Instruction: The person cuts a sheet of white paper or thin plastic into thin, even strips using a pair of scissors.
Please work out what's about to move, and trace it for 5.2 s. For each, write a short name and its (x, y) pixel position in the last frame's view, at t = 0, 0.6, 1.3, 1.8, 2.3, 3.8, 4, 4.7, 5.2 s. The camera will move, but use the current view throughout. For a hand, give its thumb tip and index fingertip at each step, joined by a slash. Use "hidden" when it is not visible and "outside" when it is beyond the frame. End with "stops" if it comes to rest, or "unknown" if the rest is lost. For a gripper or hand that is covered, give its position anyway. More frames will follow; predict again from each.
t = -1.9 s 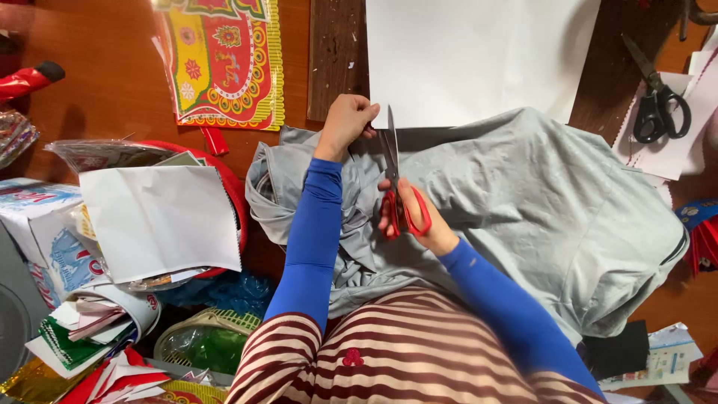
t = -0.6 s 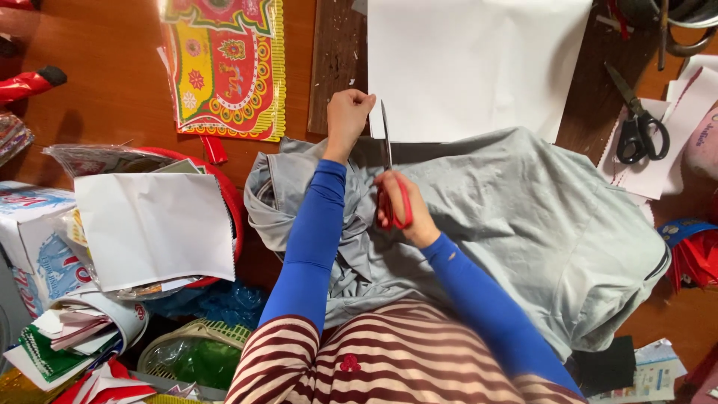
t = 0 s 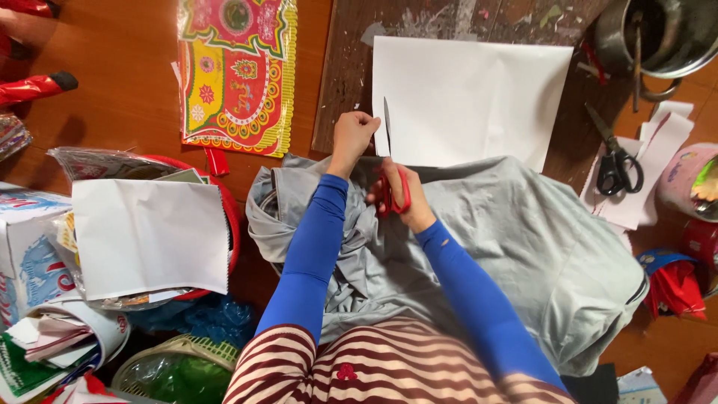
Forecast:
red-handled scissors: (390, 160) (384, 137) (388, 108) (388, 103) (386, 126) (447, 320) (496, 310) (405, 290) (399, 289)
large white paper sheet: (468, 103) (467, 99) (470, 100) (470, 103) (456, 116) stops
narrow white paper strip: hidden hidden hidden (380, 84) (372, 100) (428, 293) (430, 284) (353, 199) (337, 202)
left hand: (379, 118)/(375, 126) (378, 117)/(374, 126) (372, 121)/(375, 121) (376, 121)/(375, 128) (370, 112)/(373, 116) (418, 304)/(417, 292) (420, 289)/(415, 283) (359, 206)/(379, 196) (329, 196)/(352, 187)
right hand: (389, 157)/(377, 173) (375, 137)/(375, 154) (378, 108)/(380, 128) (376, 99)/(379, 120) (371, 138)/(375, 136) (484, 363)/(425, 320) (466, 340)/(461, 300) (397, 311)/(397, 287) (389, 314)/(391, 285)

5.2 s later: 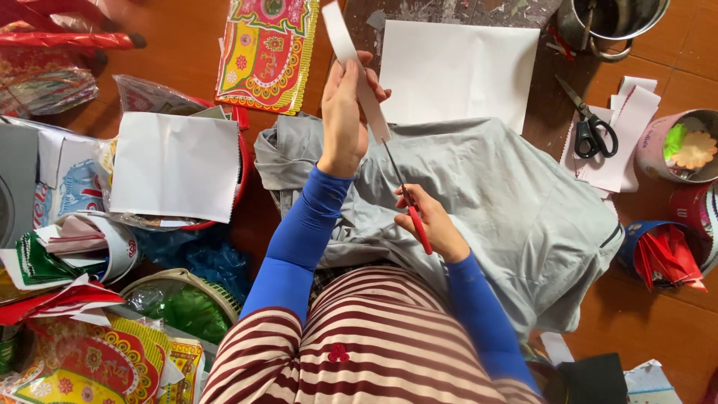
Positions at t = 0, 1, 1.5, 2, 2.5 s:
narrow white paper strip: (356, 72) (377, 93) (376, 102) (386, 128) (398, 149)
left hand: (349, 62)/(368, 59) (372, 78)/(392, 86) (365, 77)/(385, 81) (370, 82)/(388, 89) (381, 92)/(398, 104)
right hand: (395, 219)/(397, 193) (396, 206)/(404, 195) (394, 209)/(399, 195) (391, 207)/(399, 189) (393, 203)/(401, 188)

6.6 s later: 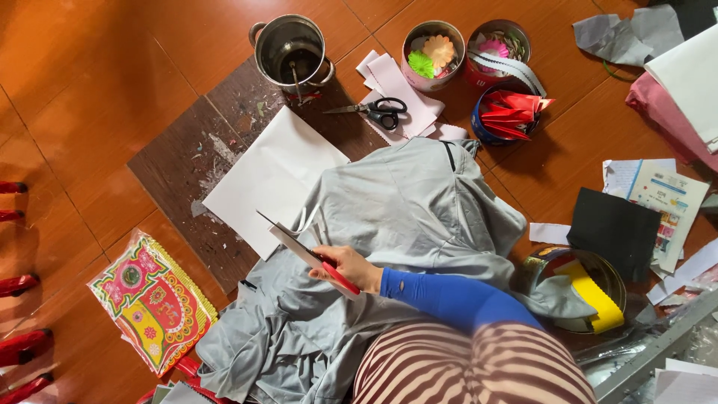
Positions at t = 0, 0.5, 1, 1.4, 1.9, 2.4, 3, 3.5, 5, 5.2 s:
red-handled scissors: (314, 256) (315, 256) (315, 256) (306, 280) (314, 260) (311, 256) (308, 280) (293, 277) (297, 278) (299, 276)
narrow white paper strip: (304, 252) (305, 253) (305, 253) (290, 276) (286, 262) (252, 242) (217, 236) (244, 247) (256, 254) (255, 255)
right hand: (311, 275)/(309, 258) (311, 276)/(310, 261) (313, 279)/(312, 262) (314, 305)/(306, 276) (313, 286)/(309, 264) (316, 277)/(306, 263) (317, 305)/(302, 289) (295, 297)/(286, 281) (297, 298)/(295, 281) (298, 296)/(303, 286)

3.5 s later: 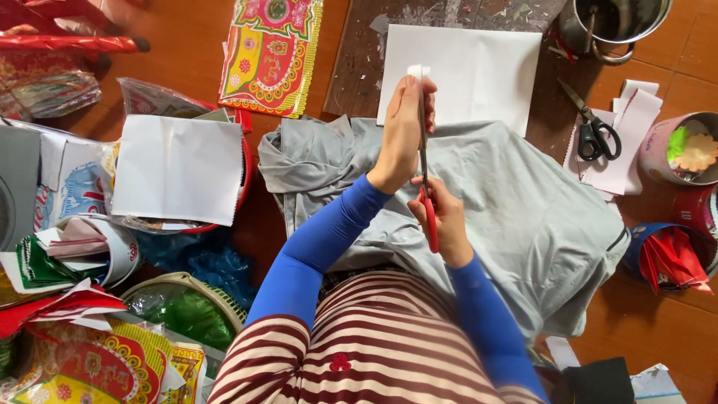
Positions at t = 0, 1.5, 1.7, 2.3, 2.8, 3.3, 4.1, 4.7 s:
red-handled scissors: (425, 187) (421, 189) (424, 191) (430, 183) (433, 182) (467, 213) (498, 143) (467, 169)
narrow white paper strip: (418, 118) (415, 133) (417, 134) (429, 148) (437, 154) (399, 114) (381, 99) (316, 69)
red and yellow decorative paper packet: (270, 49) (270, 49) (270, 49) (270, 49) (270, 49) (270, 49) (270, 49) (261, 63)
left hand: (411, 80)/(432, 92) (395, 89)/(418, 105) (404, 90)/(426, 100) (425, 124)/(426, 124) (435, 138)/(435, 143) (391, 109)/(393, 109) (362, 109)/(371, 100) (309, 81)/(291, 81)
right hand: (409, 202)/(415, 182) (404, 201)/(415, 188) (407, 201)/(416, 199) (410, 196)/(419, 182) (415, 196)/(423, 185) (456, 224)/(460, 196) (465, 150)/(478, 138) (446, 177)/(453, 169)

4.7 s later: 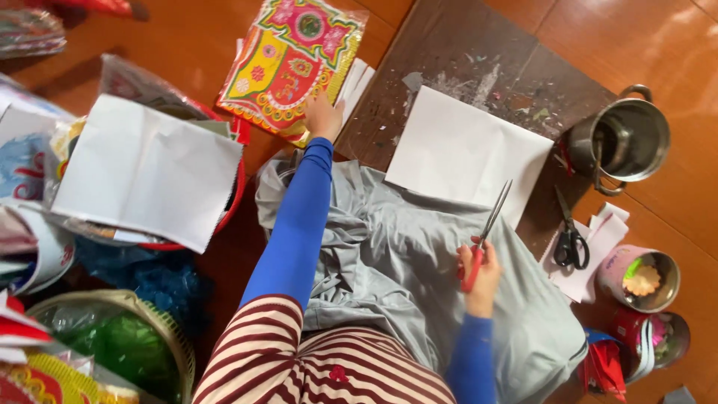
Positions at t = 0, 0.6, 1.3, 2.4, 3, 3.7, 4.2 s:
red-handled scissors: (481, 241) (435, 247) (463, 249) (454, 256) (454, 256) (438, 271) (423, 256)
large white paper sheet: (469, 155) (469, 155) (469, 155) (469, 155) (476, 163) (460, 163) (478, 168)
narrow white paper strip: (351, 92) (357, 123) stops
red and yellow decorative paper packet: (294, 67) (303, 60) (323, 10) outside outside stops
left hand: (341, 103)/(321, 96) (289, 109)/(285, 115) (335, 81)/(314, 58) (459, 238)/(471, 234) (427, 196)/(432, 192) (395, 168)/(394, 177) (408, 176)/(405, 176)
right hand: (463, 247)/(470, 239) (428, 265)/(442, 250) (457, 274)/(470, 263) outside (610, 376)/(604, 365) (442, 301)/(451, 275) (424, 261)/(410, 263)

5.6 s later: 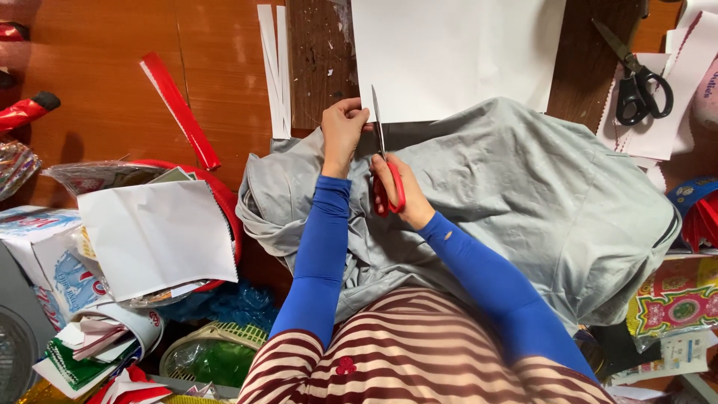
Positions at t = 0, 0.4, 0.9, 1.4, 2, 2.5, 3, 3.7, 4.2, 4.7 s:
red-handled scissors: (383, 157) (382, 137) (379, 121) (376, 96) (373, 61) (370, 50) (380, 90) (417, 199) (407, 185) (390, 156)
large white paper sheet: (454, 54) (459, 48) (461, 45) (460, 39) (458, 39) (457, 41) (454, 45) (455, 49) (460, 58) (462, 62)
narrow white paper strip: hidden hidden hidden hidden (363, 36) (361, 38) (321, 44) stops
left hand: (367, 107)/(366, 100) (366, 100)/(359, 82) (364, 99)/(358, 85) (359, 100)/(360, 81) (362, 95)/(358, 78) (362, 94)/(357, 77) (334, 87)/(326, 75) (376, 98)/(368, 98) (370, 102)/(366, 98) (372, 102)/(369, 97)
right hand: (377, 156)/(371, 171) (381, 139)/(370, 153) (376, 118)/(367, 134) (365, 92)/(363, 110) (360, 59)/(366, 81) (355, 47)/(366, 73) (372, 96)/(375, 111) (422, 208)/(409, 215) (411, 187)/(399, 200) (392, 156)/(378, 171)

